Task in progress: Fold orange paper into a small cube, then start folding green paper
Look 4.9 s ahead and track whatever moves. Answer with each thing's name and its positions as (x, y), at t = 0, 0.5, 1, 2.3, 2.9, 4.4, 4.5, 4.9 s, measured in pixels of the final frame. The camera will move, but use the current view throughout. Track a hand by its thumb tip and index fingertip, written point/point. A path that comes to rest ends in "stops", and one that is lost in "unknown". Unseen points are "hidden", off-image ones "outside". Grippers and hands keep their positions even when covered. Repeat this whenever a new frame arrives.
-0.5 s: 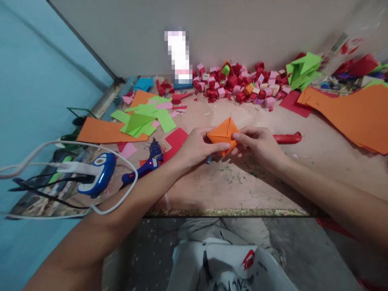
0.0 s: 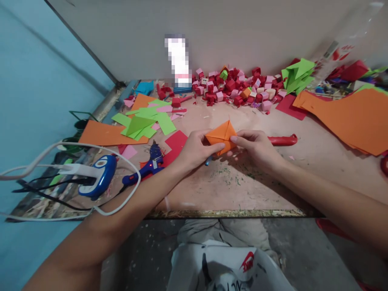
folded orange paper: (222, 137) (225, 140) (225, 142) (230, 138) (230, 142) (229, 141) (228, 140) (226, 143)
left hand: (228, 145)/(226, 139) (227, 146)/(227, 140) (232, 146)/(227, 140) (234, 149)/(230, 148) (233, 150)/(227, 153) (232, 140)/(230, 141) (230, 139)/(229, 140) (228, 135)/(228, 136)

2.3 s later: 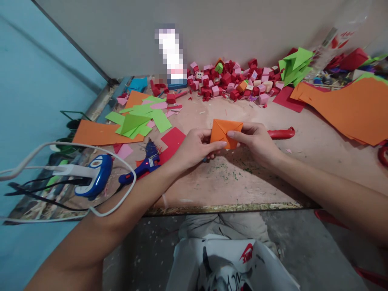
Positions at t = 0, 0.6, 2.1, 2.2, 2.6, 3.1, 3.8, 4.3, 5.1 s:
folded orange paper: (226, 133) (226, 137) (225, 136) (224, 135) (222, 138) (221, 141) (220, 143) (221, 144) (217, 137)
left hand: (230, 144)/(226, 143) (229, 145)/(223, 148) (227, 135)/(226, 136) (225, 134)/(224, 135) (223, 131)/(224, 131) (229, 137)/(226, 137) (228, 139)/(225, 137) (228, 142)/(226, 140) (222, 132)/(218, 137)
right hand: (226, 132)/(226, 135) (223, 137)/(224, 138) (220, 139)/(221, 141) (222, 137)/(222, 141) (222, 138)/(218, 141) (223, 140)/(221, 144) (230, 132)/(227, 140) (230, 132)/(230, 141) (223, 138)/(218, 152)

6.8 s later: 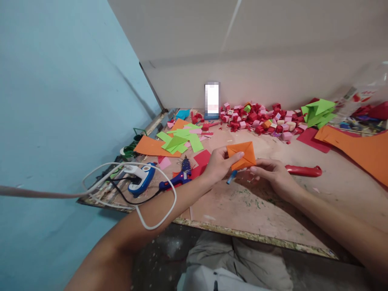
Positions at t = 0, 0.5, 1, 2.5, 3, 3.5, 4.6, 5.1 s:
folded orange paper: (242, 156) (246, 161) (246, 162) (250, 162) (249, 166) (248, 164) (247, 161) (248, 160)
left hand: (247, 153)/(241, 155) (245, 159)/(246, 161) (250, 162)/(249, 161) (246, 160)/(243, 163) (243, 151)/(245, 157) (248, 164)/(246, 153) (251, 162)/(248, 163) (248, 157)/(245, 161)
right hand: (248, 169)/(246, 171) (253, 161)/(254, 165) (248, 168)/(246, 170) (255, 163)/(256, 163) (255, 164)/(249, 162) (257, 156)/(248, 158) (245, 169)/(241, 168) (244, 176)/(240, 167)

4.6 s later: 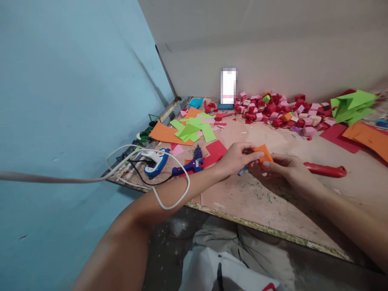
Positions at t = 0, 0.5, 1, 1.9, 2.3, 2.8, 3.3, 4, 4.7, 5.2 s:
folded orange paper: (263, 154) (265, 153) (265, 153) (263, 152) (266, 156) (266, 161) (267, 163) (267, 165) (266, 168) (265, 162)
left hand: (269, 155)/(264, 156) (266, 150)/(261, 154) (263, 152)/(257, 160) (265, 150)/(255, 156) (269, 153)/(263, 155) (268, 156)/(268, 158) (266, 157)/(265, 160) (268, 155)/(267, 160) (269, 158)/(266, 163) (266, 152)/(263, 157)
right hand: (261, 162)/(256, 161) (260, 169)/(255, 160) (267, 157)/(263, 161) (277, 156)/(268, 155) (264, 167)/(256, 167) (264, 161)/(262, 166) (269, 156)/(264, 158) (269, 158)/(266, 161) (270, 157)/(267, 163) (265, 160)/(264, 169)

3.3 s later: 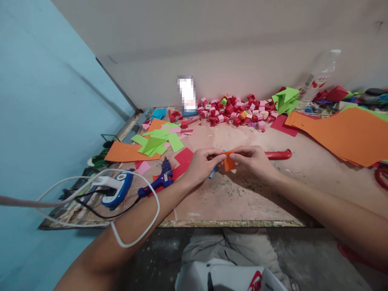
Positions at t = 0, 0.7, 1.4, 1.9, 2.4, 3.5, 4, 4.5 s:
folded orange paper: (229, 162) (229, 163) (229, 166) (227, 161) (228, 153) (222, 146) stops
right hand: (228, 155)/(226, 157) (229, 157)/(228, 160) (229, 156)/(229, 161) (226, 159)/(228, 167) (225, 159)/(226, 164) (228, 157)/(226, 158) (230, 157)/(226, 161) (232, 156)/(226, 158)

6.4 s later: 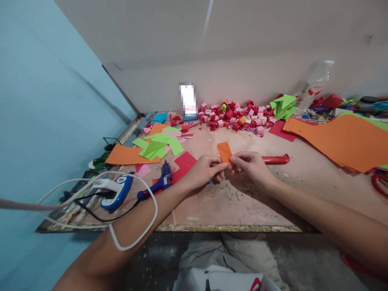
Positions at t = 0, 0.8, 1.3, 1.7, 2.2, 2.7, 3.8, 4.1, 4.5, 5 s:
folded orange paper: (225, 154) (227, 159) (228, 165) (229, 168) (229, 171) (227, 169) (230, 153) (229, 154) (226, 156) (223, 157)
left hand: (229, 165)/(227, 173) (232, 171)/(225, 179) (230, 164)/(223, 172) (230, 164)/(223, 173) (229, 161)/(225, 167) (227, 158)/(224, 164) (229, 161)/(224, 170) (228, 161)/(225, 167) (227, 159)/(224, 166) (221, 153)/(219, 159)
right hand: (228, 158)/(229, 164) (228, 160)/(229, 167) (227, 161)/(232, 171) (228, 161)/(230, 170) (227, 162)/(227, 170) (224, 165)/(231, 175) (227, 158)/(228, 166) (224, 162)/(229, 171) (222, 166)/(227, 175) (221, 168)/(226, 176)

